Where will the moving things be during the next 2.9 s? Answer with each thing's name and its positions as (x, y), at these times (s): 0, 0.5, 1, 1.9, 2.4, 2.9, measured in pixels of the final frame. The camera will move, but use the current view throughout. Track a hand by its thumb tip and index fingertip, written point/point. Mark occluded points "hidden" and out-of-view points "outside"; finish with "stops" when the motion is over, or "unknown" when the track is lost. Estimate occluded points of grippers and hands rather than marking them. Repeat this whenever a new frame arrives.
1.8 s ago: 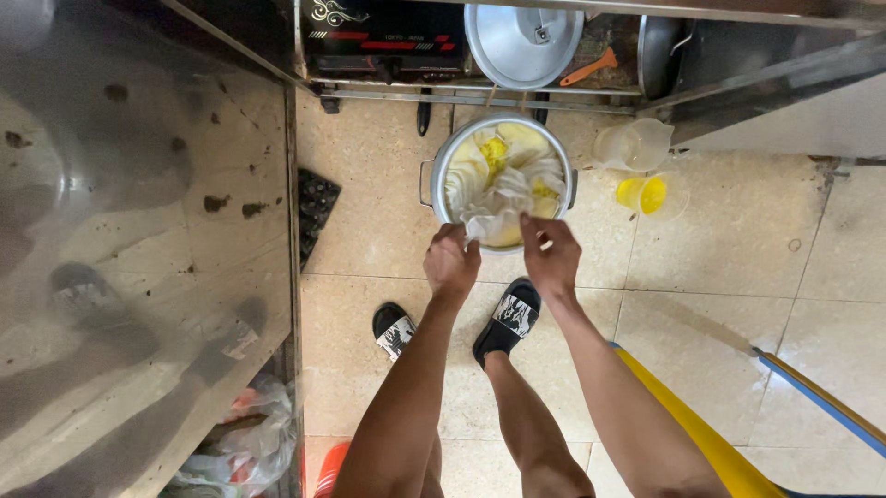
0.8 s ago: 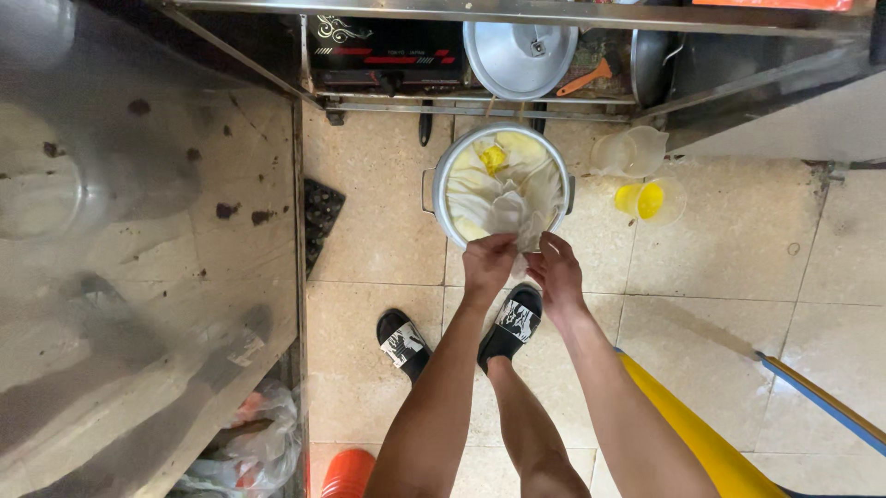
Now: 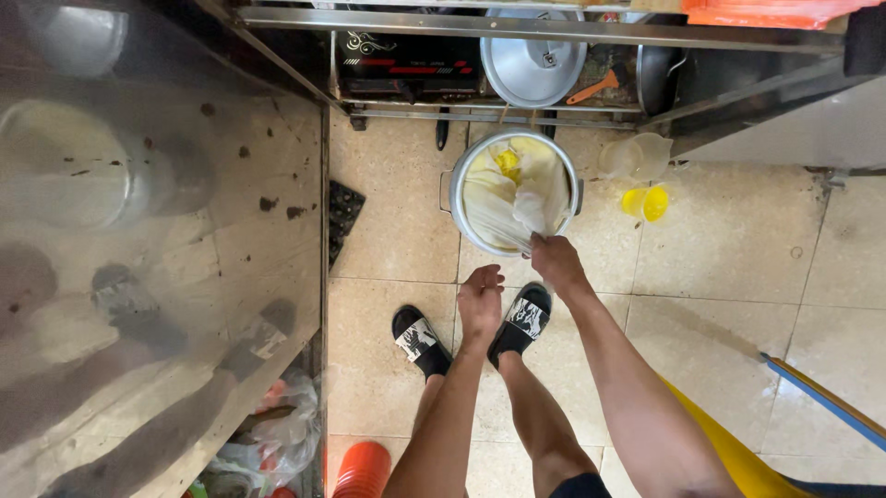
white cloth bundle of yellow rice: (515, 191) (507, 237) (510, 254) (514, 254) (508, 255) (504, 266)
aluminium steamer pot: (515, 192) (506, 234) (510, 250) (516, 251) (507, 258) (501, 271)
left hand: (493, 268)/(502, 267) (491, 262)/(522, 284) (516, 293)/(518, 300) (513, 302)/(518, 307) (527, 346)/(524, 332) (442, 331)/(441, 316)
right hand: (532, 234)/(532, 255) (510, 291)/(504, 306) (543, 313)/(532, 317) (529, 310)/(528, 330) (502, 263)/(516, 295) (505, 285)/(515, 321)

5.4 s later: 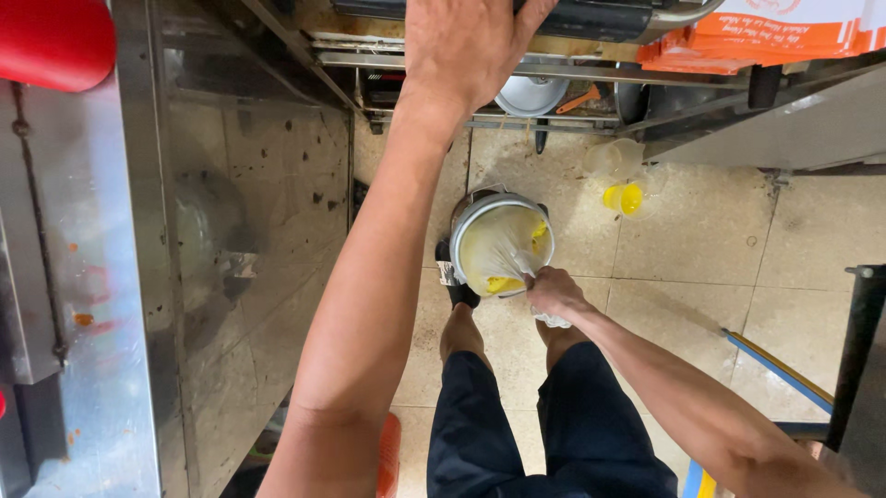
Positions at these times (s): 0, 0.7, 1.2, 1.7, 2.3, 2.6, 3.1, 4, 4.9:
white cloth bundle of yellow rice: (504, 250) (499, 258) (519, 260) outside outside outside outside outside outside
right hand: (525, 276)/(540, 287) (528, 280)/(540, 286) (558, 291)/(574, 298) outside unknown

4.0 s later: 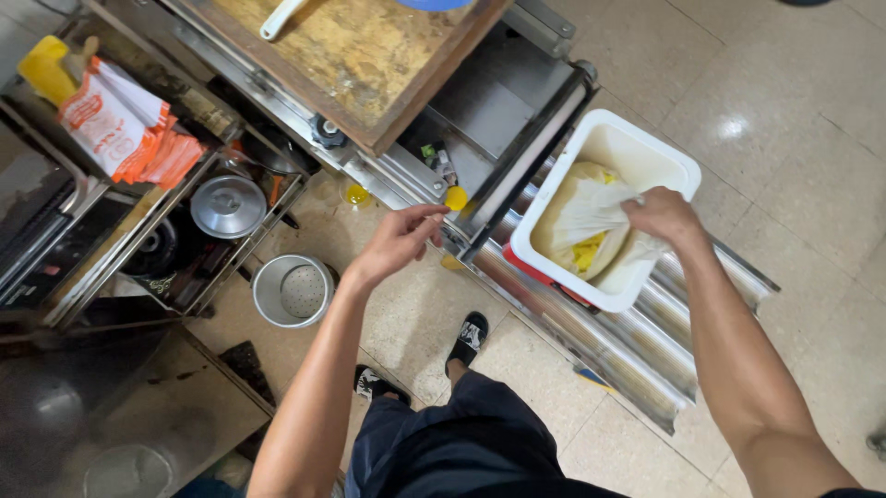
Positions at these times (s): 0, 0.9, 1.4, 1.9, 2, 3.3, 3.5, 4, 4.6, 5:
left hand: (440, 219)/(451, 208) (205, 302)/(229, 283) (207, 331)/(232, 317) (270, 318)/(291, 308) (295, 306)/(315, 295) outside outside outside outside outside
right hand: (626, 206)/(640, 203) (443, 245)/(447, 228) (372, 287)/(371, 274) (392, 254)/(382, 246) (407, 241)/(396, 233) outside outside outside outside outside

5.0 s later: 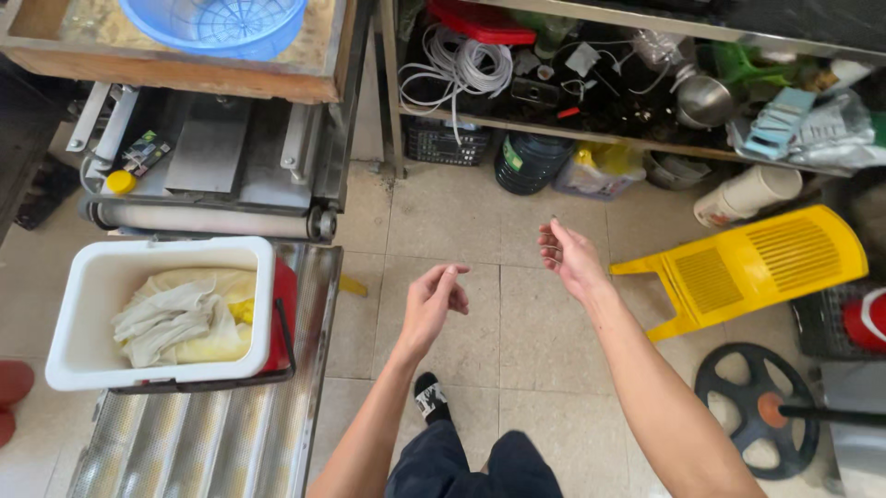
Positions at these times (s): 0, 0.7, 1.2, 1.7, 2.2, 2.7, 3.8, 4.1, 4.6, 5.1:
red cooler lid: (480, 22) (486, 26) (485, 26) (495, 125) (360, 258) (237, 348) (190, 296) (182, 299) (182, 289) (182, 289)
left hand: (452, 268)/(468, 272) (471, 136)/(475, 135) (470, 160)/(473, 159) (462, 194)/(448, 197) (361, 323)/(375, 310) outside/(101, 483) (235, 346)/(237, 373) (176, 417)/(169, 432) outside outside
right hand: (558, 222)/(546, 231) (498, 36)/(485, 57) (498, 33)/(496, 36) (555, 160)/(547, 156) (476, 242)/(459, 243) (306, 236)/(292, 250) (180, 261)/(171, 227) (125, 306)/(94, 282) outside outside

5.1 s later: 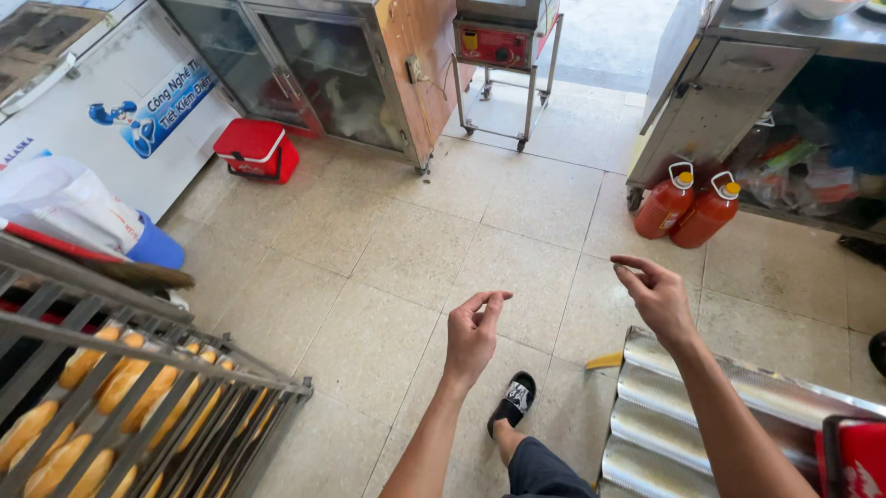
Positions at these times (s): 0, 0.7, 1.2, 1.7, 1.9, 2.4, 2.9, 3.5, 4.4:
left hand: (496, 296)/(510, 298) (675, 96)/(681, 107) outside outside outside outside outside outside outside
right hand: (619, 272)/(614, 261) (837, 144)/(848, 142) outside outside outside outside outside outside outside/(874, 425)

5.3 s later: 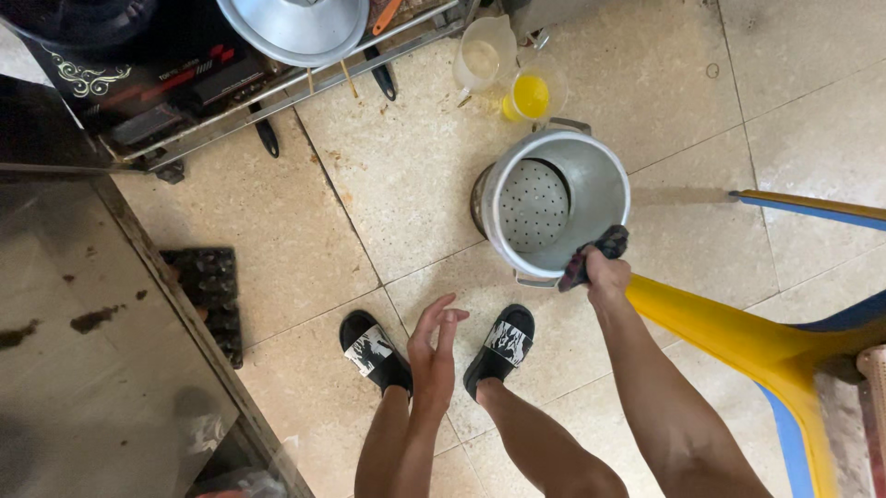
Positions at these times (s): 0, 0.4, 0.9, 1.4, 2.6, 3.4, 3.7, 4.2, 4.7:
aluminium steamer pot: (554, 203) (652, 155) (684, 46) (677, 46) (677, 46) hidden hidden hidden hidden
dark patterned rag: (595, 256) (666, 223) (683, 119) (663, 129) hidden hidden hidden hidden hidden
left hand: (452, 314)/(453, 297) (486, 297)/(475, 273) (510, 251)/(496, 220) (465, 266)/(466, 262) unknown
right hand: (587, 252)/(593, 261) (668, 212)/(671, 212) (697, 97)/(693, 110) (671, 113)/(655, 121) unknown

